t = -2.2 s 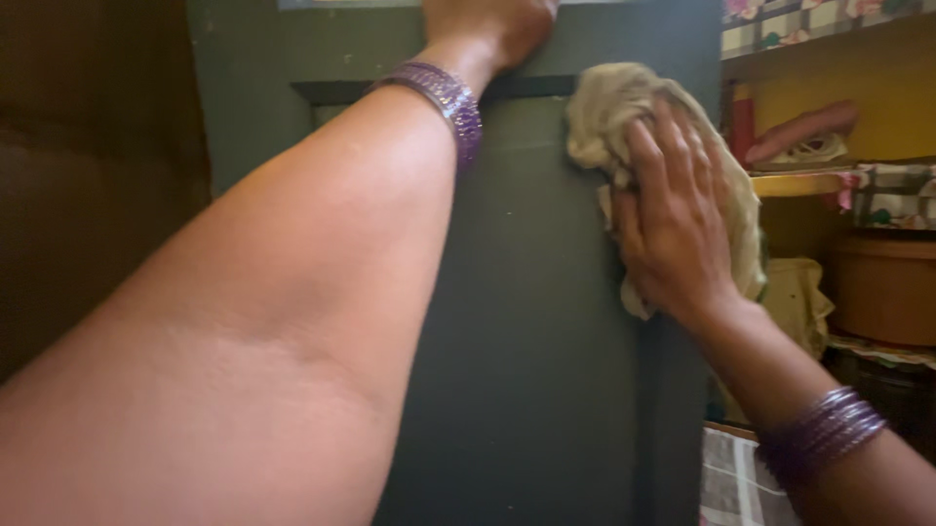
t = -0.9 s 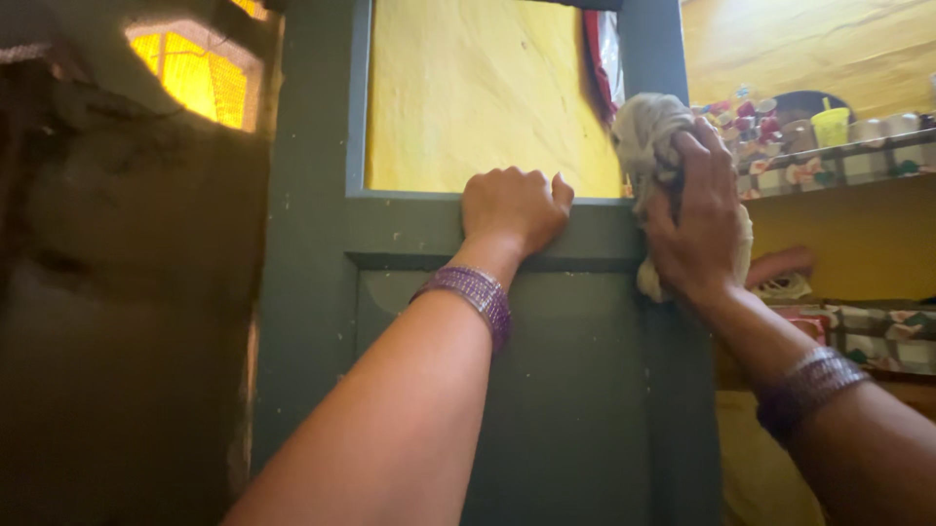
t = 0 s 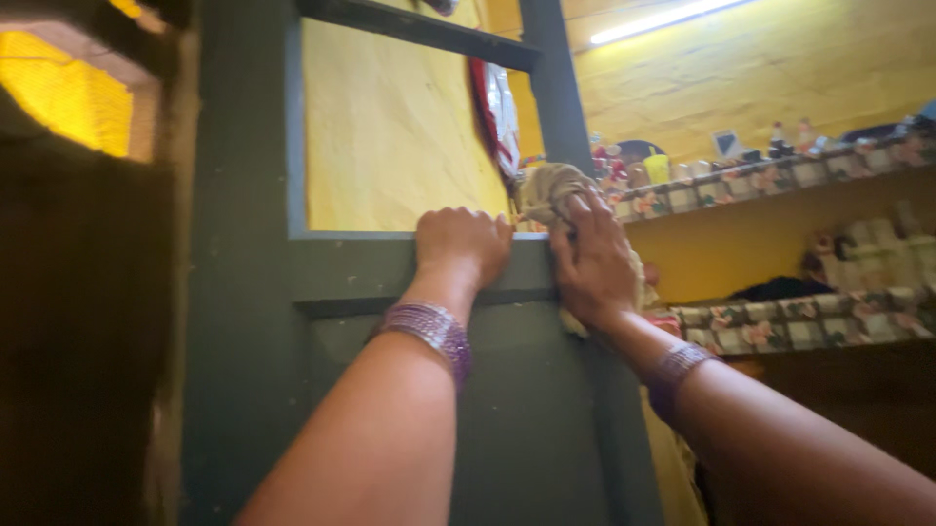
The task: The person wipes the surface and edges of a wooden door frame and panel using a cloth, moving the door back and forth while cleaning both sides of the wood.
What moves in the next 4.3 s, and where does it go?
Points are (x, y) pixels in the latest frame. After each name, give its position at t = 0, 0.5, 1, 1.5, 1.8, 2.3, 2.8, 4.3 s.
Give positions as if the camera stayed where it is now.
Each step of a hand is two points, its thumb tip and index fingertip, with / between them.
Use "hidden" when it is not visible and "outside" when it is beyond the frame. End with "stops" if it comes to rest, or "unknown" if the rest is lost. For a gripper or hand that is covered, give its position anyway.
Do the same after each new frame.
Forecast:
beige cleaning cloth: (573, 234) (569, 237) (580, 246) (586, 261) (576, 192) (580, 214) (567, 280) (558, 272)
grey-green wooden door: (402, 278) (379, 284) (393, 288) (424, 282) (439, 283) (433, 280) (454, 292) (437, 292)
left hand: (503, 218)/(481, 239) (494, 223)/(471, 242) (493, 227)/(473, 244) (501, 226)/(482, 248) (501, 228)/(480, 248) (504, 226)/(482, 237) (386, 252)/(376, 237) (370, 238)/(361, 228)
right hand: (556, 229)/(571, 195) (547, 238)/(566, 199) (553, 252)/(569, 212) (565, 270)/(576, 224) (549, 202)/(562, 153) (552, 225)/(570, 178) (520, 290)/(539, 240) (524, 290)/(519, 246)

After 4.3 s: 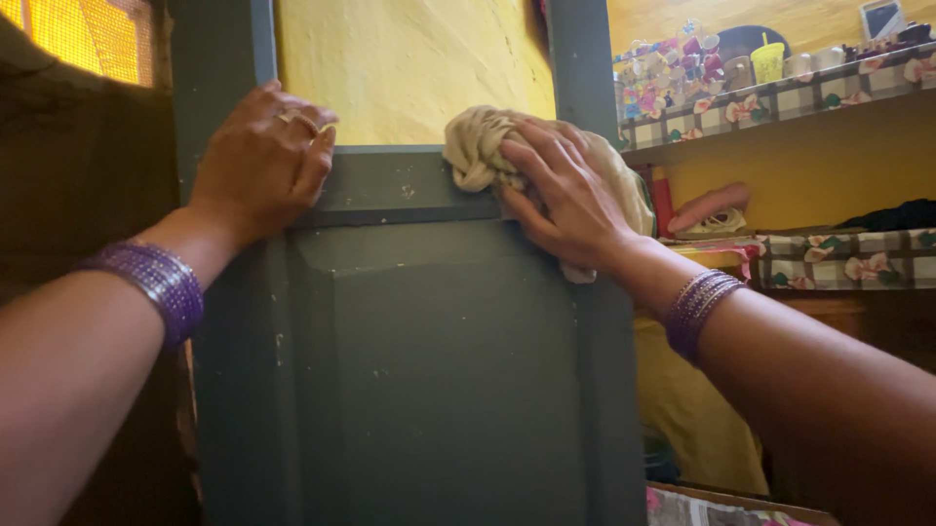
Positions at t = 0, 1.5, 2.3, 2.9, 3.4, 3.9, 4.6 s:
beige cleaning cloth: (541, 175) (538, 195) (395, 189) (555, 200) (481, 181) (389, 182) (536, 186)
grey-green wooden door: (409, 197) (404, 199) (422, 191) (406, 189) (405, 180) (420, 177) (385, 185)
left hand: (326, 134)/(325, 126) (313, 132)/(304, 96) (292, 115)/(292, 111) (300, 133)/(291, 134) (290, 125)/(294, 112) (282, 118)/(289, 99) (295, 152)/(296, 127)
right hand: (501, 195)/(498, 144) (480, 211)/(477, 178) (296, 210)/(297, 150) (498, 222)/(495, 181) (401, 212)/(415, 161) (293, 216)/(285, 138) (469, 211)/(474, 167)

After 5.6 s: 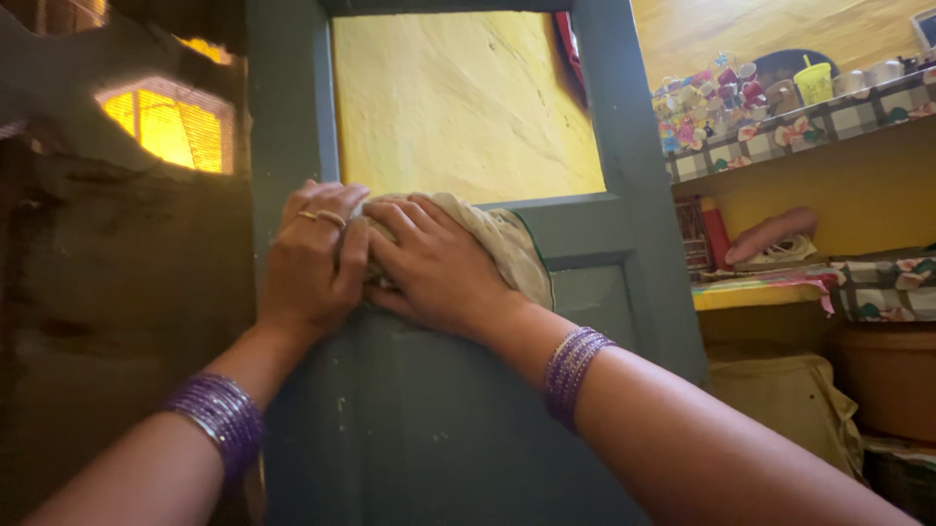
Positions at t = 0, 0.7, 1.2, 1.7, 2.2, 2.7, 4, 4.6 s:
beige cleaning cloth: (453, 251) (593, 258) (544, 247) (443, 251) (507, 254) (596, 256) (485, 261) (603, 258)
grey-green wooden door: (468, 245) (442, 258) (442, 254) (469, 236) (452, 246) (437, 256) (448, 248) (441, 257)
left hand: (358, 222)/(360, 191) (358, 236)/(360, 215) (361, 232)/(360, 208) (356, 221)/(349, 177) (356, 233)/(352, 190) (355, 242)/(354, 202) (356, 246)/(350, 198) (356, 252)/(350, 206)
right hand: (366, 288)/(364, 229) (518, 279)/(528, 234) (468, 278)/(479, 231) (356, 276)/(361, 219) (435, 282)/(443, 227) (524, 279)/(536, 210) (429, 287)/(417, 235) (539, 273)/(532, 219)

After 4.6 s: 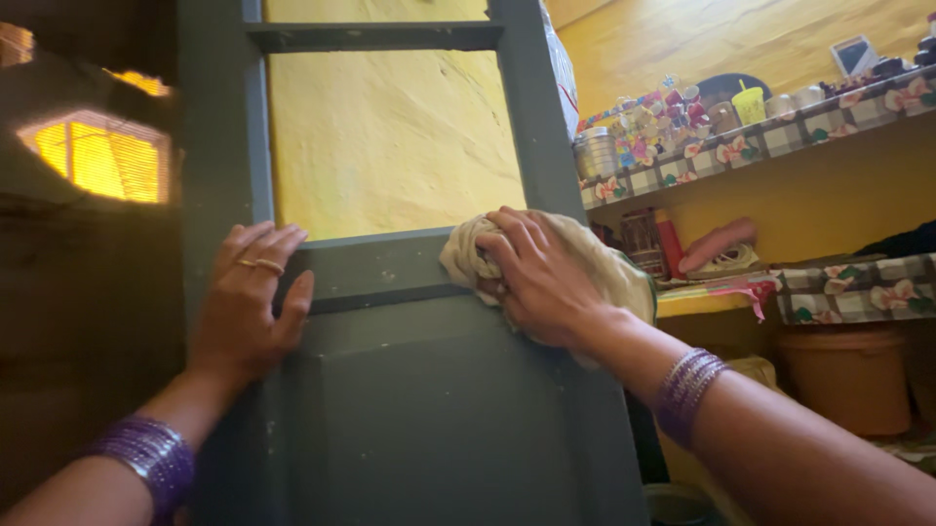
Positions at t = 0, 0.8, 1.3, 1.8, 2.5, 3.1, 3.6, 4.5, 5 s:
beige cleaning cloth: (544, 273) (397, 294) (506, 283) (578, 325) (576, 265) (563, 181) (547, 137) (557, 27) (461, 32)
grey-green wooden door: (392, 278) (407, 272) (406, 275) (420, 262) (408, 273) (401, 257) (403, 267) (420, 256) (418, 256)
left hand: (306, 276)/(300, 232) (308, 272)/(304, 225) (321, 275)/(318, 231) (342, 278)/(325, 220) (339, 290)/(326, 232) (389, 205)/(364, 233) (375, 223)/(358, 244) (376, 209)/(368, 235) (382, 205)/(375, 233)
right hand: (487, 289)/(477, 238) (322, 333)/(298, 271) (447, 304)/(440, 257) (515, 322)/(524, 280) (537, 290)/(517, 254) (522, 174)/(534, 123) (507, 120)/(533, 71) (502, 51)/outside (427, 31)/outside

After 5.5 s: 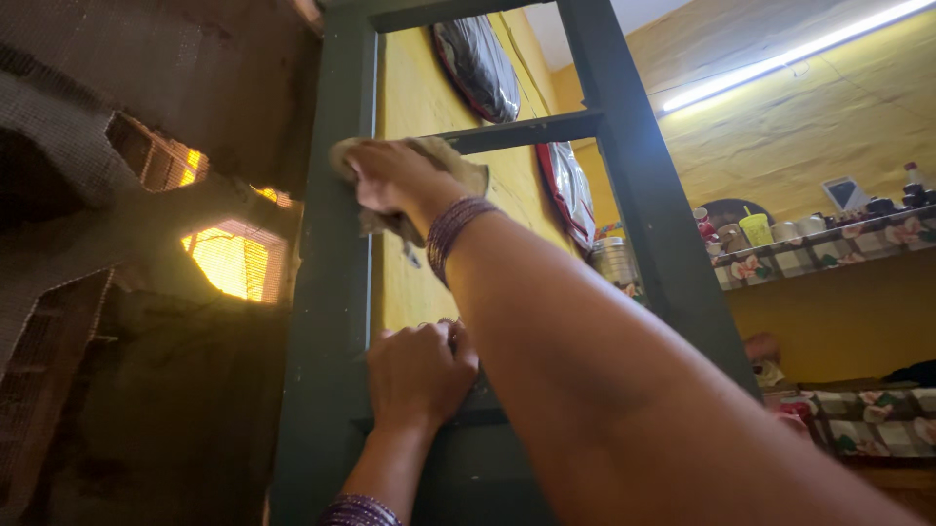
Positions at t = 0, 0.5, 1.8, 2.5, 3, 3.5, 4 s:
beige cleaning cloth: (407, 187) (366, 238) (314, 317) (282, 377) (277, 486) (291, 430) (275, 372)
grey-green wooden door: (512, 383) (523, 387) (478, 398) (484, 391) (484, 391) (471, 396) (474, 408)
left hand: (463, 325)/(450, 346) (476, 341)/(451, 354) (296, 274)/(255, 230) (331, 379)/(321, 312) (333, 490)/(332, 414) (335, 426)/(352, 353) (340, 369)/(329, 299)
right hand: (366, 189)/(351, 166) (325, 249)/(303, 209) (347, 229)/(316, 271) (419, 328)/(452, 358) (423, 324)/(449, 349) (424, 348)/(439, 348) (421, 348)/(439, 350)

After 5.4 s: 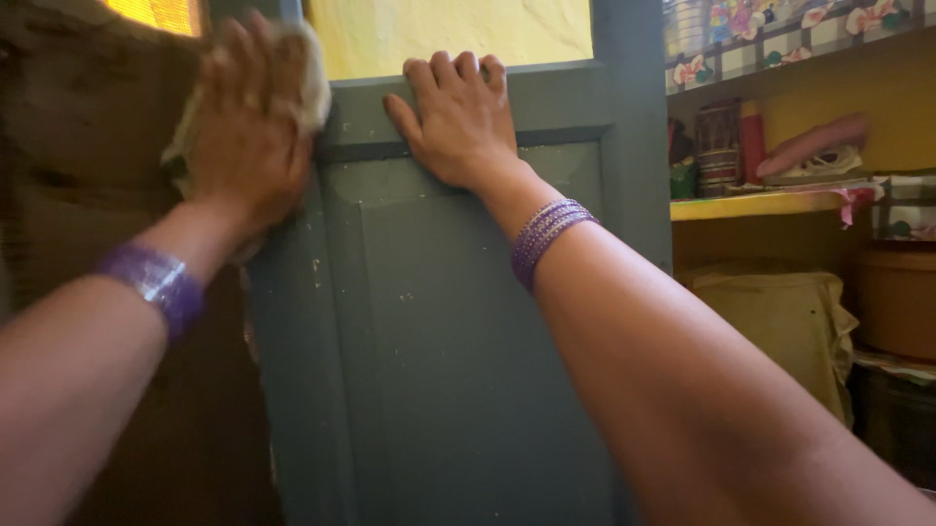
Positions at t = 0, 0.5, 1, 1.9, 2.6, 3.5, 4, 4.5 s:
beige cleaning cloth: (249, 124) (256, 205) (292, 363) hidden (299, 427) (292, 254) (305, 398) (279, 350)
grey-green wooden door: (456, 129) (457, 178) (457, 231) (483, 294) (459, 241) (477, 231) (470, 253) (462, 261)
left hand: (307, 120)/(291, 36) (338, 184)/(300, 101) (366, 354)/(356, 285) unknown

